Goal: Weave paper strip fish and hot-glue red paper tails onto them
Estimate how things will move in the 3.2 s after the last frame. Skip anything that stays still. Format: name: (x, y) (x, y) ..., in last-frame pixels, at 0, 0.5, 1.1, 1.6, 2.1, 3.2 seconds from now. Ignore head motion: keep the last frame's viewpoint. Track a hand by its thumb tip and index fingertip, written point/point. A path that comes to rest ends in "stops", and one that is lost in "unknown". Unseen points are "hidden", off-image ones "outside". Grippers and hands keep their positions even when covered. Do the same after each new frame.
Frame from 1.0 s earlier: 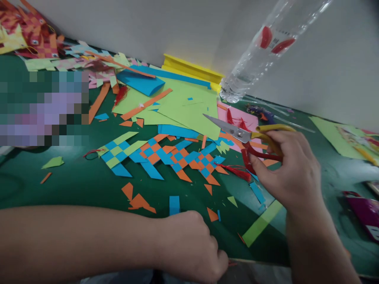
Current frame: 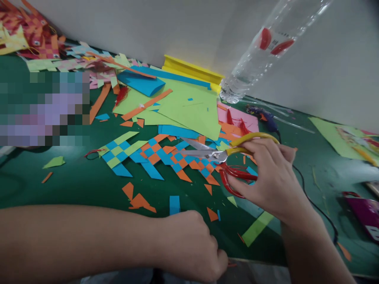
scissors with red and yellow handles: (226, 158) (218, 156) (216, 158) (214, 157) (214, 156) (222, 151)
right hand: (227, 169)/(236, 147) (219, 167)/(228, 146) (222, 166)/(228, 148) (221, 165)/(225, 149) (223, 161)/(223, 149) (236, 159)/(234, 139)

